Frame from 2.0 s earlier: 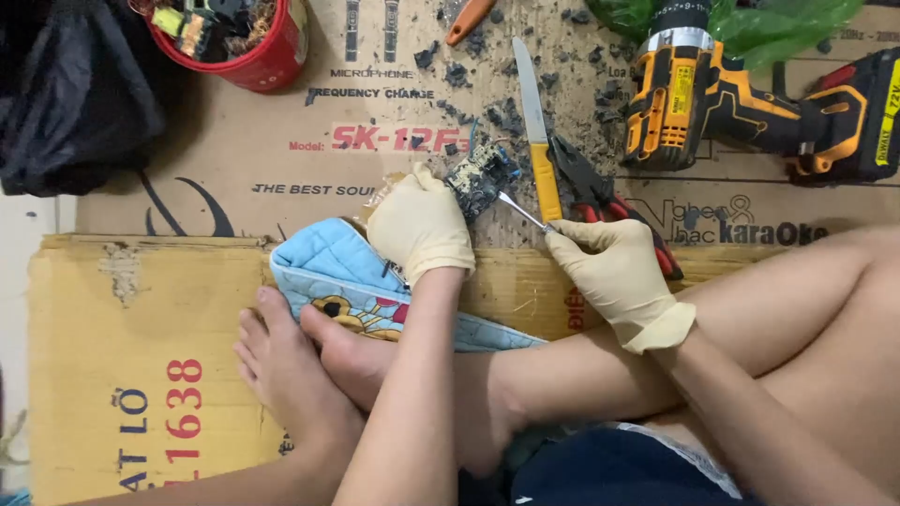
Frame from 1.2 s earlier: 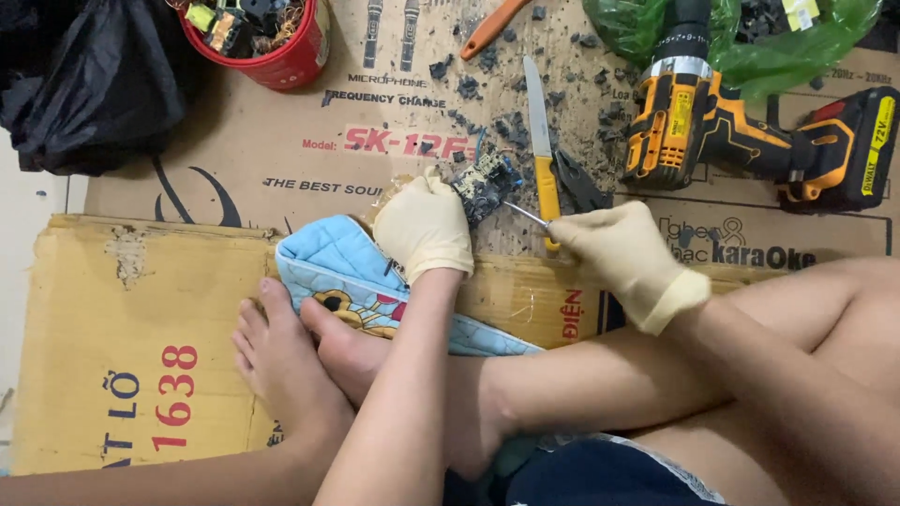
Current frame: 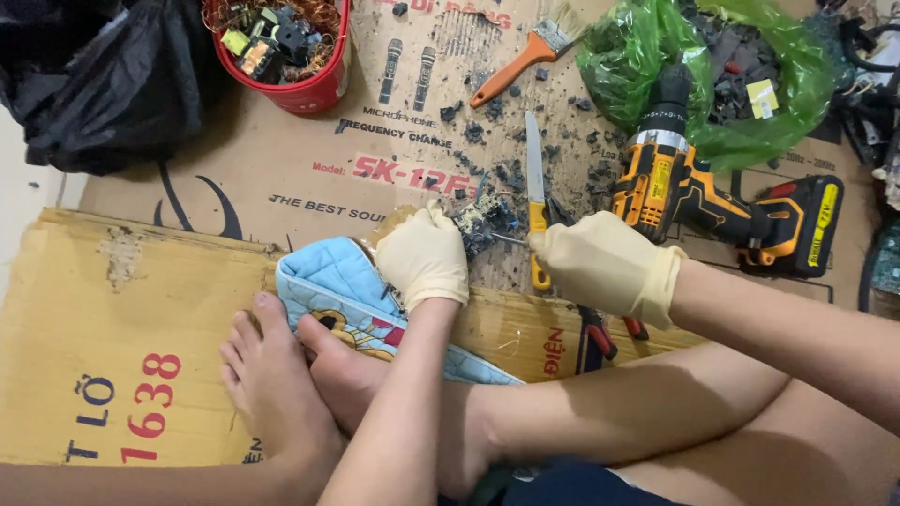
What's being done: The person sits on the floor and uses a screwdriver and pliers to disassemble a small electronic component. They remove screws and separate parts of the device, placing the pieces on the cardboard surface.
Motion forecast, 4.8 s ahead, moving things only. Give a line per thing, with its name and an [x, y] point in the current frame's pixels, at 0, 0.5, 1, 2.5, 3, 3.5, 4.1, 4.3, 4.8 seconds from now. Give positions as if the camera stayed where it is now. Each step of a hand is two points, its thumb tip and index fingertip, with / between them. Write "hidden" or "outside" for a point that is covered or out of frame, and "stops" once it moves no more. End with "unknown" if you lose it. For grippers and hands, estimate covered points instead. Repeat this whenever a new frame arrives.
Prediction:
small circuit board: [478, 222] [479, 223] [481, 222] [502, 221] [499, 224] [503, 224] [503, 221] [491, 227] [490, 237]
flathead screwdriver with amber handle: [548, 250] [551, 234] [525, 265] [573, 277] [574, 275] [606, 302] [618, 314] [597, 289] [560, 286]
left hand: [434, 210]/[431, 231] [434, 210]/[432, 231] [435, 205]/[433, 229] [451, 202]/[452, 224] [455, 204]/[453, 224] [460, 204]/[457, 222] [470, 200]/[452, 217] [451, 207]/[443, 221] [450, 224]/[447, 249]
right hand: [557, 253]/[551, 251] [550, 247]/[546, 230] [501, 257]/[515, 262] [575, 273]/[561, 279] [573, 268]/[567, 274] [599, 279]/[582, 283] [599, 286]/[587, 281] [581, 300]/[581, 287] [555, 300]/[556, 281]

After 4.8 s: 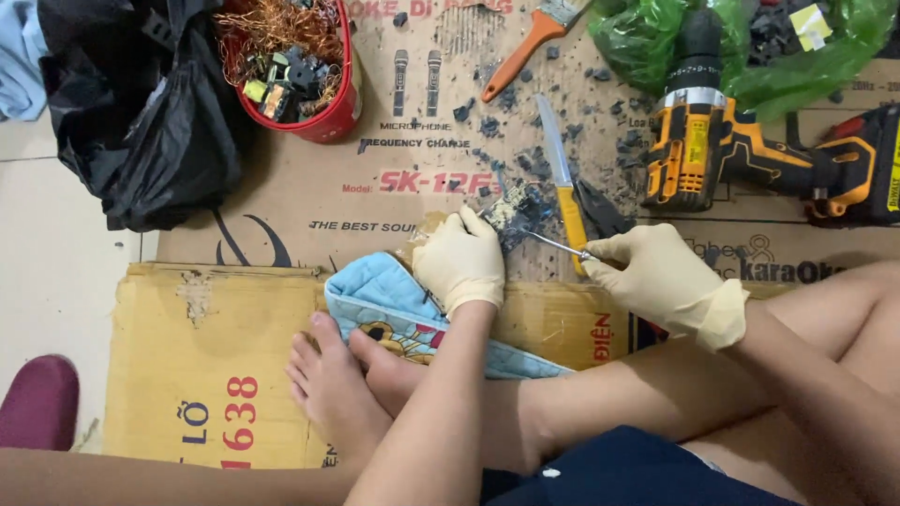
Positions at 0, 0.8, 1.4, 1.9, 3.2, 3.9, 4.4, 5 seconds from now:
small circuit board: [509, 215] [508, 217] [506, 216] [506, 216] [520, 193] [581, 191] [580, 197] [582, 190]
flathead screwdriver with amber handle: [585, 256] [553, 242] [561, 238] [565, 250] outside outside stops
pliers with red and black handles: [619, 236] [619, 236] [619, 236] [619, 236] [619, 236] [619, 236] [635, 243] [760, 478]
left hand: [466, 208]/[467, 234] [463, 212]/[464, 235] [463, 213]/[463, 235] [462, 209]/[463, 233] [466, 192]/[458, 203] [506, 183]/[498, 192] [518, 187]/[503, 188] [513, 182]/[519, 186]
right hand: [580, 271]/[583, 251] [594, 258]/[592, 242] [602, 252]/[603, 232] [585, 271]/[574, 257] [651, 268]/[641, 260] [605, 310]/[661, 283] [623, 264]/[680, 236] [773, 494]/[781, 466]

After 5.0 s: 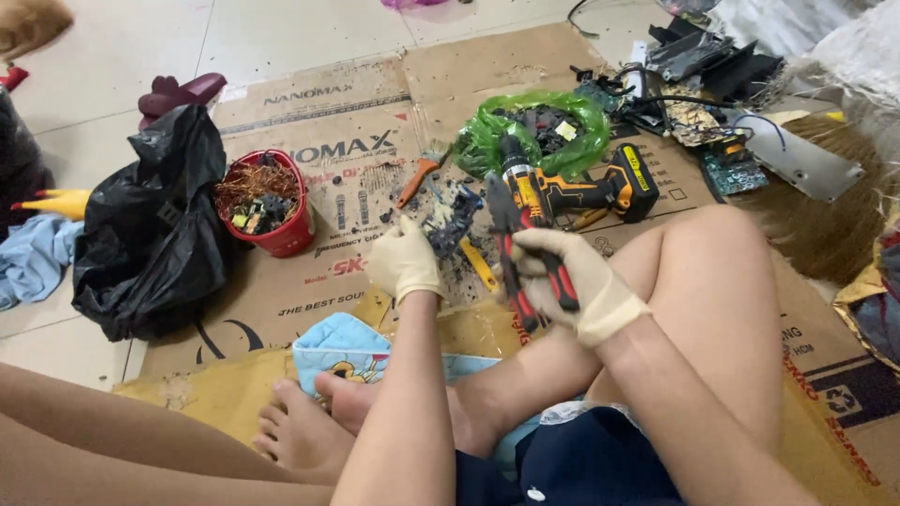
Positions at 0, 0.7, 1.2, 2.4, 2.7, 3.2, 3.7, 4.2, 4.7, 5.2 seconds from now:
small circuit board: [446, 222] [438, 212] [440, 204] [429, 201] [429, 215] [460, 203] [473, 205] [475, 206] [476, 209] [460, 215]
pliers with red and black handles: [523, 253] [485, 296] [485, 286] [496, 272] [483, 250] [499, 242] [500, 271] stops
left hand: [405, 222]/[413, 233] [392, 204]/[402, 222] [395, 193]/[403, 218] [381, 209]/[379, 228] [383, 224]/[381, 237] [415, 203]/[428, 215] [431, 205]/[445, 219] [428, 209]/[438, 220] [436, 206]/[444, 220] [413, 210]/[425, 223]
right hand: [506, 231]/[514, 230] [493, 272]/[514, 293] [488, 271]/[508, 282] [492, 284]/[504, 300] [486, 270]/[498, 281] [502, 210]/[516, 229] [478, 191]/[488, 198] [464, 220]/[480, 220] [485, 184]/[479, 192] [491, 238]/[525, 234]

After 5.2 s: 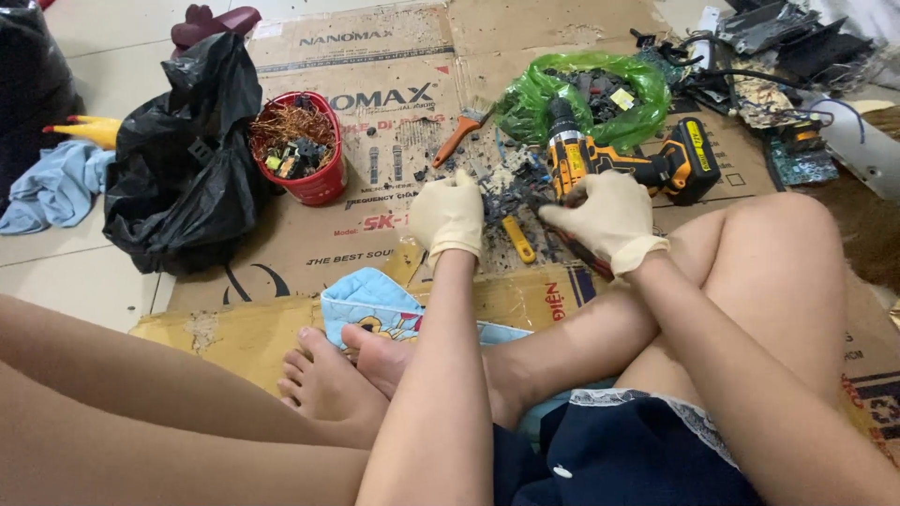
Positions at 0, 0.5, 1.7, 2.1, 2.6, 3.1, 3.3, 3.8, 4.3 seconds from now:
small circuit board: [506, 186] [484, 188] [502, 202] [499, 201] [480, 197] [469, 191] [463, 190] [467, 192] [544, 234]
pliers with red and black handles: [579, 246] [579, 246] [579, 246] [579, 246] [557, 243] [561, 239] [561, 236] [592, 183] [603, 197]
left hand: [458, 175]/[467, 190] [436, 186]/[440, 199] [446, 197]/[447, 216] [449, 202]/[450, 219] [431, 204]/[432, 219] [419, 198]/[424, 211] [414, 200]/[420, 213] [425, 201]/[422, 216] [524, 216]/[526, 220]
right hand: [538, 212]/[572, 211] [567, 260]/[598, 235] [508, 221]/[516, 194] [505, 222]/[511, 193] [532, 268]/[571, 240] [549, 256]/[573, 243] [556, 248]/[568, 250] [567, 176]/[611, 197] [590, 187]/[620, 198]

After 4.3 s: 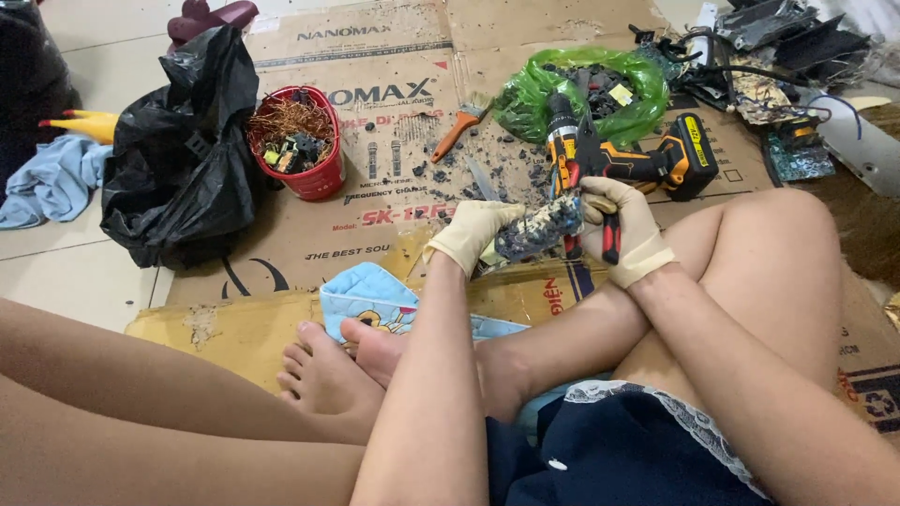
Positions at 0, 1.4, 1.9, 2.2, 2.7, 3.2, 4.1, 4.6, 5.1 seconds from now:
small circuit board: [537, 231] [540, 250] [535, 242] [523, 236] [465, 202] [468, 202] [477, 189] [485, 173] [485, 168]
pliers with red and black handles: [588, 190] [586, 203] [582, 197] [595, 192] [541, 231] [530, 239] [539, 229] [523, 259] [534, 262]
left hand: [517, 213]/[519, 216] [543, 244]/[524, 237] [516, 228]/[505, 223] [503, 196]/[492, 209] [410, 187]/[396, 205] [419, 175]/[409, 204] [418, 171]/[422, 203] [419, 156]/[437, 174] [427, 163]/[443, 177]
right hand: [582, 183]/[612, 194] [558, 202]/[565, 202] [570, 196]/[584, 199] [583, 170]/[591, 201] [560, 247]/[581, 260] [542, 249]/[576, 256] [570, 241]/[580, 236] [549, 254]/[553, 248] [557, 260]/[554, 256]

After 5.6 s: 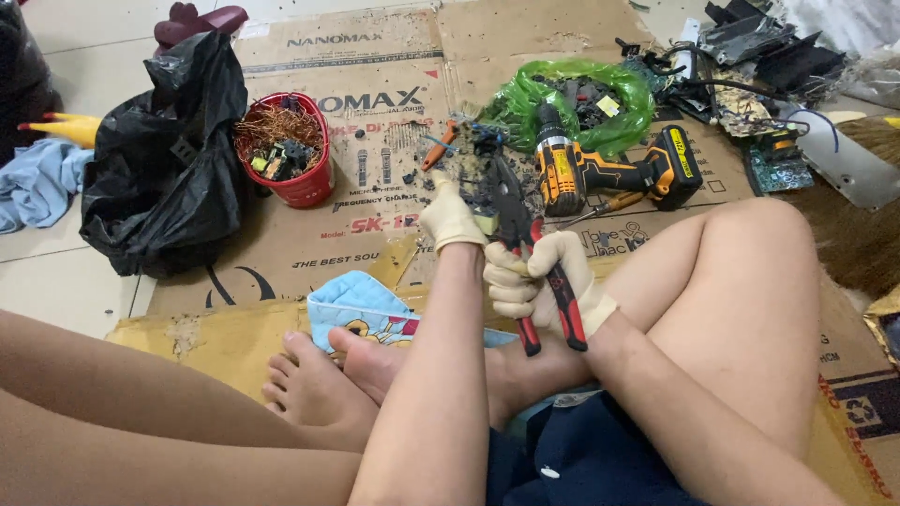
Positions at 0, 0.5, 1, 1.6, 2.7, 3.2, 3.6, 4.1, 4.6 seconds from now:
small circuit board: [478, 171] [478, 181] [472, 166] [476, 170] [496, 168] [497, 189] [498, 226] [433, 189] [467, 223]
pliers with red and black handles: [532, 250] [573, 230] [551, 250] [534, 252] [568, 238] [575, 259] [597, 215] [644, 161] [621, 146]
left hand: [443, 162]/[449, 195] [426, 180]/[432, 213] [413, 162]/[426, 173] [417, 169]/[431, 179] [501, 166]/[463, 144] [471, 210]/[471, 180] [483, 242]/[492, 231] [468, 205]/[464, 203] [479, 220]/[492, 226]
right hand: [534, 259]/[537, 260] [566, 256]/[568, 249] [552, 263]/[516, 268] [530, 253]/[507, 243] [538, 252]/[551, 250] [541, 267]/[565, 268] [609, 222]/[620, 224] [617, 169]/[629, 176] [614, 141]/[589, 173]

